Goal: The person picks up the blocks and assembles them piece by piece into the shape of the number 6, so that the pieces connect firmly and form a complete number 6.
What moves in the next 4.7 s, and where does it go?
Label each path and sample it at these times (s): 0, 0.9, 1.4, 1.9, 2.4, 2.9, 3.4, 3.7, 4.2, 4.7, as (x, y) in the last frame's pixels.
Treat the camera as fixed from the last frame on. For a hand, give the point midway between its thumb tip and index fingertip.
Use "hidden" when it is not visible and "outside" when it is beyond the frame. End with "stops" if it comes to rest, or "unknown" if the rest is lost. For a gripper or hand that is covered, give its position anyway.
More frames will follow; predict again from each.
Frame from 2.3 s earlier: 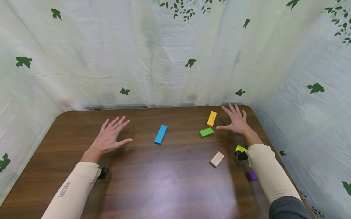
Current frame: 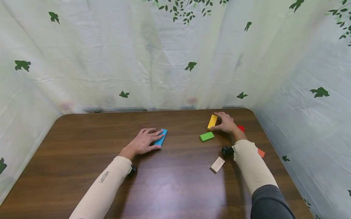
long golden-yellow block: (212, 122) (212, 122) (211, 122) (208, 122) (203, 122) (198, 121) (191, 122) (188, 121) (182, 122) (176, 122)
right hand: (207, 120) (208, 122) (206, 121) (205, 121) (199, 122) (194, 121) (187, 121) (184, 121) (178, 121) (172, 122)

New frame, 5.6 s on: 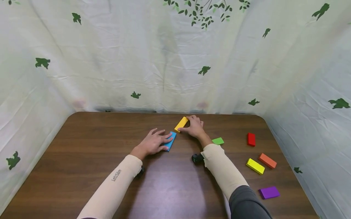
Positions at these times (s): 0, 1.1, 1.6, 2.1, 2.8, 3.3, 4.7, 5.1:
right hand: (177, 123) (174, 123) (174, 123) (174, 123) (186, 122) (198, 130) (214, 142) (213, 142)

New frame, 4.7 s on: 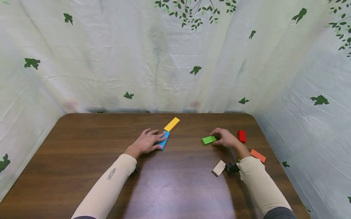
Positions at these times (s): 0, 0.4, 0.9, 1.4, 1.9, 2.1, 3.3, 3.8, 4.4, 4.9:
green block: (209, 140) (207, 141) (205, 142) (200, 144) (192, 146) (188, 147) (173, 152) (169, 153) stops
right hand: (206, 140) (205, 140) (202, 142) (197, 144) (190, 146) (186, 147) (170, 153) (166, 154) stops

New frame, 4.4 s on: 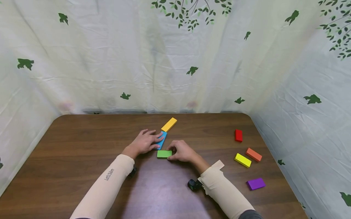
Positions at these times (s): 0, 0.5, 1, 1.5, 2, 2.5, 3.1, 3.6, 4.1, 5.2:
plain wooden block: (218, 165) (218, 165) (218, 165) (218, 165) (218, 165) (218, 165) (217, 167) (217, 167) (215, 166) (199, 160)
right hand: (162, 155) (162, 154) (162, 154) (164, 153) (181, 152) (198, 158) (208, 165) (211, 167) (210, 167) (194, 161)

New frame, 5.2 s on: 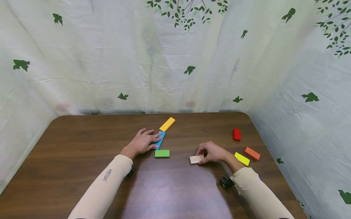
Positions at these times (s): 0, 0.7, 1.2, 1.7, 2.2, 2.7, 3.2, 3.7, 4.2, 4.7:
plain wooden block: (197, 159) (188, 157) (183, 155) (179, 154) stops
right hand: (193, 160) (183, 158) (178, 156) (175, 155) (173, 154) (172, 154) (172, 154) (172, 153) (183, 150) (202, 147)

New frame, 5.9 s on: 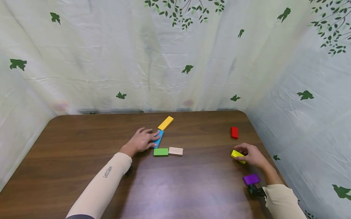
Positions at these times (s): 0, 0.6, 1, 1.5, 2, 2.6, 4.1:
bright lemon-yellow block: (238, 157) (239, 157) (237, 157) (229, 156) (218, 154) (206, 154) (191, 154)
right hand: (230, 154) (232, 156) (231, 157) (223, 155) (212, 154) (201, 154) (186, 154)

